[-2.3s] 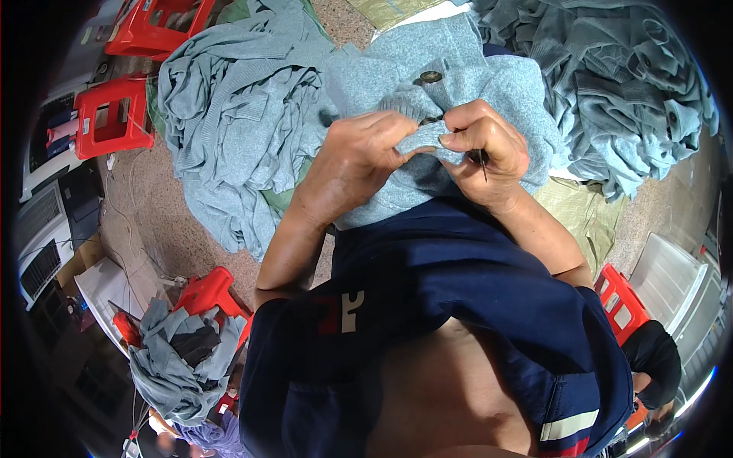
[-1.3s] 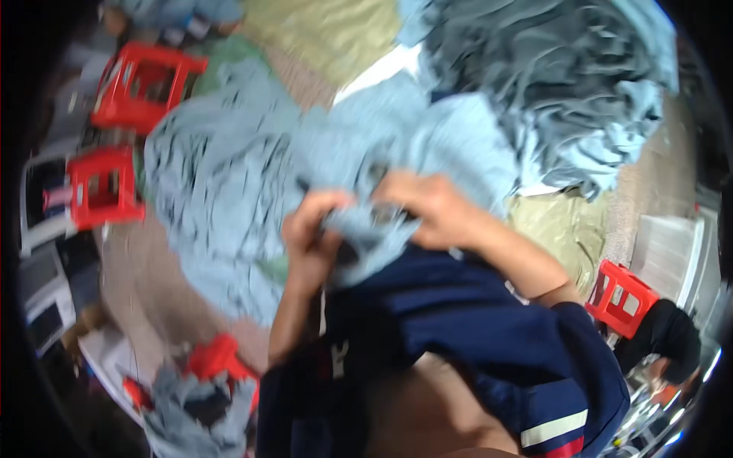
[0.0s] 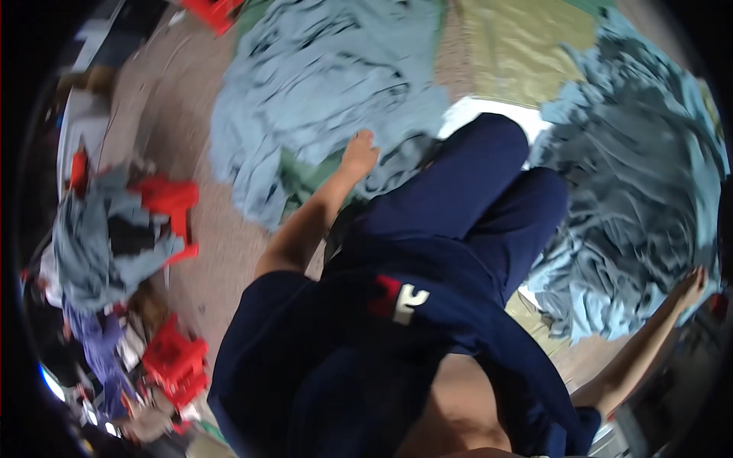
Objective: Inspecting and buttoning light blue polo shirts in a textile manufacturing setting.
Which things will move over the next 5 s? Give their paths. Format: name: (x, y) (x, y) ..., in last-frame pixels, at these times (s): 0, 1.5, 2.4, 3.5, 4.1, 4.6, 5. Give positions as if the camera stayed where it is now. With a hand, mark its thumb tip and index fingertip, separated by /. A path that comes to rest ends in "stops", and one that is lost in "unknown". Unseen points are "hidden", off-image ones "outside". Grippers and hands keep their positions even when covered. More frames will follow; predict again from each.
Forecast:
light blue buttoned knit shirt: hidden (325, 106) (450, 165) (482, 200) (496, 235) (541, 225) (491, 196)
small black thread snips: hidden hidden hidden hidden (550, 227) (546, 274) (543, 295)
left hand: (375, 148)/(366, 135) (352, 68)/(345, 62) (434, 225)/(430, 199) (488, 123)/(486, 114) (417, 220)/(456, 215) (467, 69)/(466, 69) (405, 111)/(411, 100)
right hand: (699, 270)/(701, 266) (500, 213)/(494, 202) (561, 238)/(565, 224) (529, 346)/(529, 345) (533, 248)/(525, 231) (668, 354)/(669, 365) (542, 291)/(548, 285)

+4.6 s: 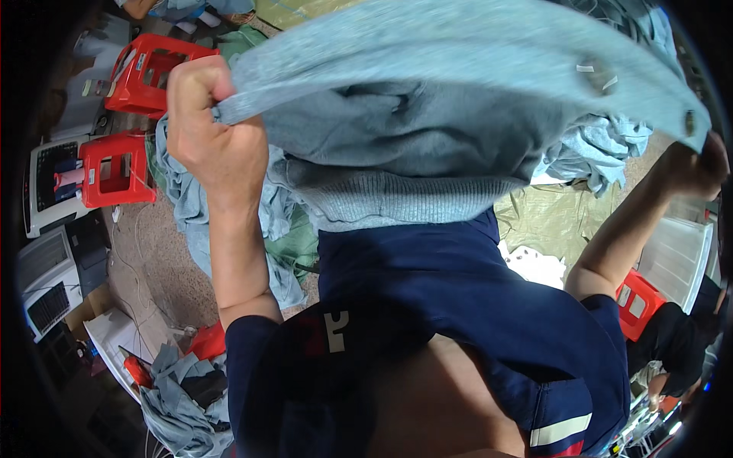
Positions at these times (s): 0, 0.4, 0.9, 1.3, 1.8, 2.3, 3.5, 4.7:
light blue buttoned knit shirt: (412, 120) (402, 137) (389, 142) (392, 153) (414, 159) (390, 158) (363, 154) (377, 157)
small black thread snips: (511, 152) (535, 172) (447, 132) hidden hidden hidden (412, 196) (389, 152)
left hand: (238, 85)/(224, 92) (280, 143)/(273, 132) (313, 162)/(299, 153) (342, 249)/(347, 242) (311, 176)/(298, 160) (322, 104)/(321, 92) (342, 144)/(351, 137) (351, 175)/(329, 178)
right hand: (686, 111)/(696, 120) (531, 169)/(530, 160) (447, 129)/(444, 116) (627, 142)/(629, 140) (635, 174)/(630, 168) (551, 188)/(540, 166) (376, 160)/(367, 151) (362, 163)/(362, 151)

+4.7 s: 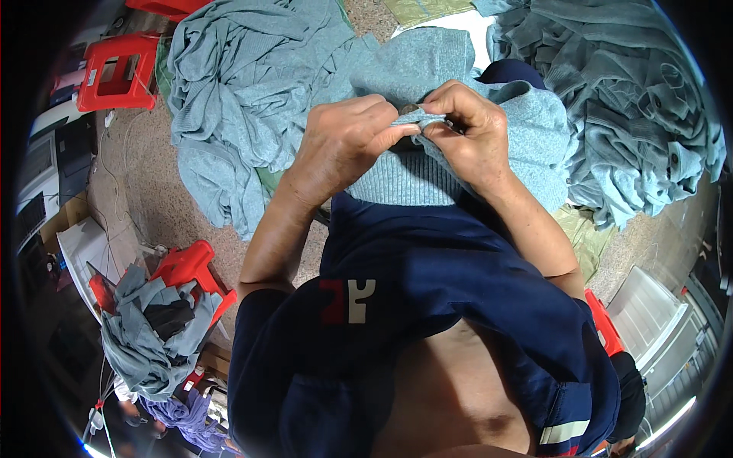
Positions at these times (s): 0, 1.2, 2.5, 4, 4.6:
small black thread snips: (455, 125) (459, 191) (458, 149) (463, 154) (459, 181)
left hand: (405, 134)/(381, 129) (431, 150)/(424, 126) (417, 141)/(394, 136) (423, 156)/(411, 126) (424, 147)/(413, 134)
right hand: (420, 125)/(427, 114) (443, 153)/(445, 149) (440, 144)/(444, 132) (429, 148)/(443, 132) (438, 150)/(458, 149)

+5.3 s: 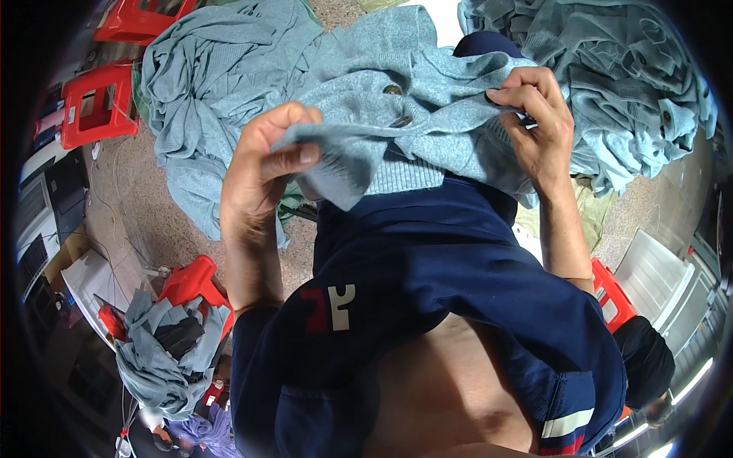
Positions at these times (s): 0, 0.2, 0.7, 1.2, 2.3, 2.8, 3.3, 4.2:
light blue buttoned knit shirt: (418, 114) (420, 104) (407, 93) (410, 91) (428, 114) hidden hidden hidden
small black thread snips: (526, 120) (491, 172) (440, 146) (448, 130) hidden hidden hidden (581, 120)
left hand: (319, 151)/(313, 141) (392, 111)/(395, 101) (406, 140)/(392, 108) (399, 150)/(378, 128) (239, 84)/(243, 89) (256, 98)/(257, 105) (347, 121)/(345, 123) (350, 134)/(349, 142)
right hand: (503, 112)/(496, 97) (453, 133)/(449, 122) (410, 133)/(410, 109) (411, 137)/(419, 122) (365, 72)/(350, 65) unknown

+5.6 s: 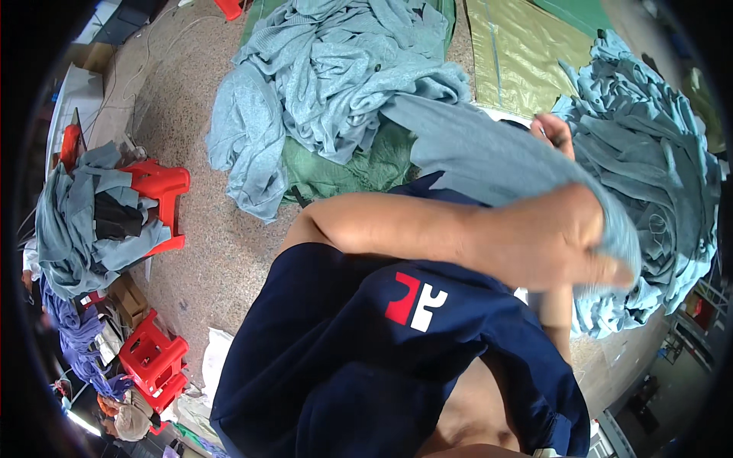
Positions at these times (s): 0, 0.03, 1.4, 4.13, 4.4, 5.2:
light blue buttoned knit shirt: (504, 166) (507, 170) (137, 222) (494, 97) (499, 161) (497, 160)
left hand: (612, 266)/(590, 267) (613, 292)/(586, 287) (233, 189)/(364, 104) unknown
right hand: (528, 129)/(533, 111) (521, 122)/(527, 102) outside (634, 320)/(647, 285) (603, 280)/(598, 278) (522, 183)/(529, 174)

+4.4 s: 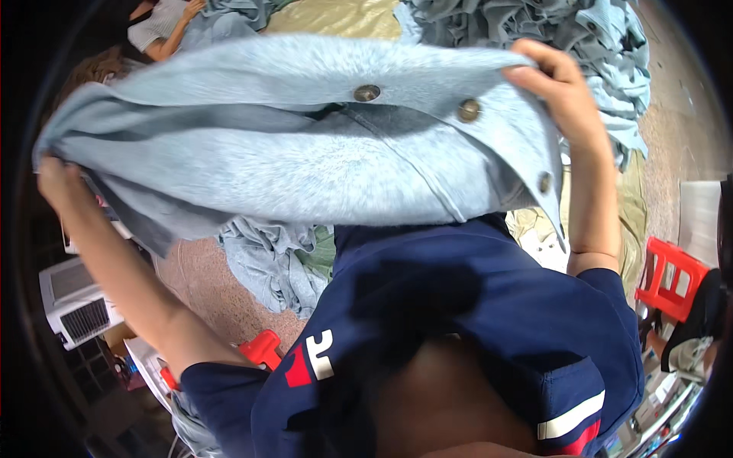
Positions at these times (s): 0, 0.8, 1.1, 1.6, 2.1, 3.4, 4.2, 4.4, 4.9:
light blue buttoned knit shirt: (332, 143) (329, 144) (323, 136) (369, 140) (336, 152) (331, 150) (334, 135) (352, 141) (341, 124)
small black thread snips: hidden hidden hidden hidden hidden hidden hidden (606, 87) (404, 166)
left hand: (62, 143)/(67, 133) (158, 152)/(161, 134) (209, 115)/(195, 85) (286, 163)/(277, 151) (230, 202)/(225, 191) (225, 180)/(226, 173) (137, 152)/(146, 146) (178, 158)/(184, 151) (351, 135)/(359, 138)
right hand: (507, 72)/(507, 78) (390, 109)/(383, 100) (450, 66)/(443, 55) (524, 74)/(523, 62) (426, 85)/(416, 74) (447, 51)/(445, 40) (578, 53)/(575, 51) (585, 79)/(586, 72) (375, 153)/(382, 149)

